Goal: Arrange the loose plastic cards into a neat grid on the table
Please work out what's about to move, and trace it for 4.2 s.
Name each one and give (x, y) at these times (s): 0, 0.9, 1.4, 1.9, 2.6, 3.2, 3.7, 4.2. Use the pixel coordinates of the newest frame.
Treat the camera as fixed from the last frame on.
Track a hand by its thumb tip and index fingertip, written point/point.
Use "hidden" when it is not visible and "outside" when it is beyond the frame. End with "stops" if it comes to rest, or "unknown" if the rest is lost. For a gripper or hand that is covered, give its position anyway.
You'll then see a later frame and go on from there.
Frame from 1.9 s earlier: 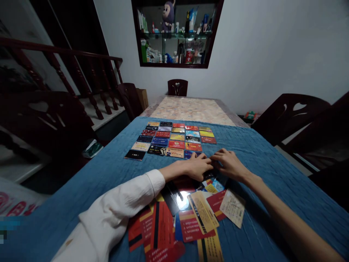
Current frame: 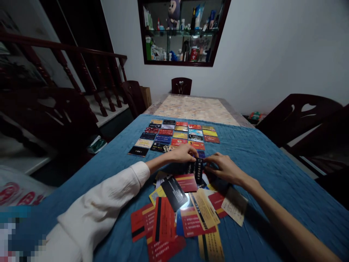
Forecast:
black card with white lettering: (198, 170) (186, 165) (185, 165) (187, 165) (185, 162) (177, 143) (169, 127) (169, 120)
left hand: (194, 161)/(197, 161) (180, 164)/(176, 161) (176, 168)/(181, 158) (176, 170)/(183, 156) (176, 166)/(181, 157) (169, 150)/(173, 142) (163, 134)/(166, 129) (162, 125)/(164, 122)
right hand: (207, 166)/(202, 164) (193, 173)/(191, 158) (196, 172)/(192, 158) (197, 172)/(192, 159) (195, 168)/(189, 156) (188, 149)/(181, 141) (179, 133)/(174, 127) (175, 125)/(172, 120)

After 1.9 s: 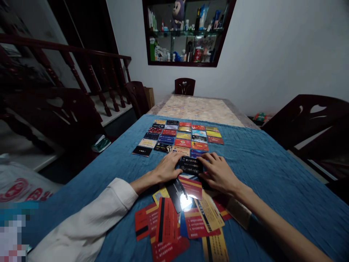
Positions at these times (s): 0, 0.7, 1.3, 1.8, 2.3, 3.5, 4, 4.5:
black card with white lettering: (190, 165) (188, 163) (181, 143) (173, 127) (172, 121) stops
left hand: (180, 170)/(187, 157) (179, 167)/(184, 157) (172, 150)/(177, 143) (167, 134)/(170, 129) (165, 125)/(167, 122) (167, 126)/(169, 123) unknown
right hand: (200, 172)/(196, 159) (198, 169)/(193, 156) (191, 150)/(184, 141) (182, 133)/(178, 127) (179, 125)/(176, 120) stops

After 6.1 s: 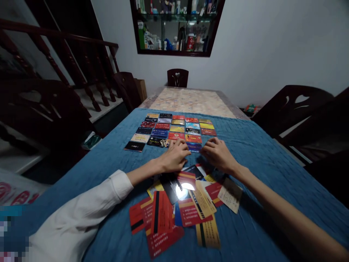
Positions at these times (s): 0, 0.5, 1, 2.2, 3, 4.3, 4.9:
beige card with printed text: (230, 194) (230, 194) (233, 200) (214, 167) (210, 164) (214, 163) (201, 158)
left hand: (186, 160)/(191, 158) (213, 188)/(213, 185) (238, 219)/(226, 193) (206, 167)/(205, 171) (198, 160)/(204, 160) (202, 160)/(207, 156) (191, 157)/(193, 156)
right hand: (201, 152)/(200, 153) (221, 165)/(217, 166) (221, 172)/(215, 168) (221, 167)/(214, 166) (218, 167)/(214, 167) (216, 157)/(208, 153) (208, 160)/(203, 155)

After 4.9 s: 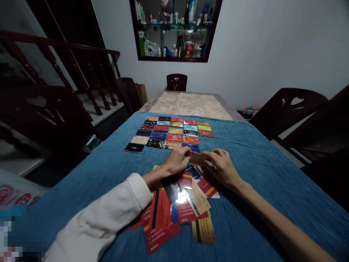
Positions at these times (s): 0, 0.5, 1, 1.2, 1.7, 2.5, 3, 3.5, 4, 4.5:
beige card with printed text: (197, 158) (193, 157) (189, 156) (185, 156) (162, 150) (137, 139) (135, 140) (134, 140) (136, 140) (138, 141)
left hand: (188, 158)/(191, 157) (182, 156)/(184, 154) (180, 159)/(185, 149) (178, 160)/(183, 150) (157, 155)/(162, 147) (132, 143)/(137, 142) (132, 143)/(138, 142) unknown
right hand: (205, 160)/(200, 155) (199, 163)/(197, 152) (198, 161)/(197, 151) (196, 160)/(192, 151) (174, 155)/(171, 145) (147, 143)/(147, 142) (145, 144)/(146, 144) (144, 144)/(146, 144) (143, 143)/(146, 142) (150, 142)/(149, 140)

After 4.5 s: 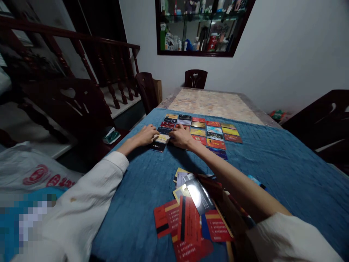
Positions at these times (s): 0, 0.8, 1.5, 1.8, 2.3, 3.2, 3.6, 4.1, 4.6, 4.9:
glossy black card with magnetic stripe: (198, 195) (198, 195) (202, 189) (201, 184) (198, 174) (197, 165) (195, 162) stops
left hand: (154, 137)/(158, 138) (188, 177)/(198, 176) (192, 191)/(202, 186) (193, 186)/(199, 179) (194, 178)/(196, 174) (186, 165)/(194, 161) (184, 164)/(193, 156) (183, 163)/(190, 157) (185, 162)/(191, 155) (185, 162)/(191, 154)
right hand: (172, 140)/(169, 138) (202, 161)/(199, 161) (201, 200)/(197, 184) (200, 197)/(195, 179) (203, 179)/(196, 173) (208, 168)/(200, 161) (209, 167)/(200, 159) (206, 167)/(200, 158) (208, 166)/(202, 156) (209, 165)/(203, 154)

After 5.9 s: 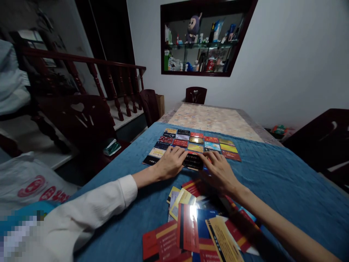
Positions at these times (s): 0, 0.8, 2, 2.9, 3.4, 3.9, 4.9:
glossy black card with magnetic stripe: (193, 162) (185, 131) stops
left hand: (182, 164)/(188, 153) (179, 135)/(181, 129) (178, 133)/(181, 133) (176, 132)/(179, 133) (179, 137)/(180, 139) (183, 156)/(185, 159) (215, 240)/(225, 242)
right hand: (202, 167)/(196, 154) (192, 136)/(189, 131) (190, 134)/(188, 132) (191, 133)/(189, 131) (195, 136)/(194, 137) (202, 150)/(202, 152) (222, 191)/(218, 190)

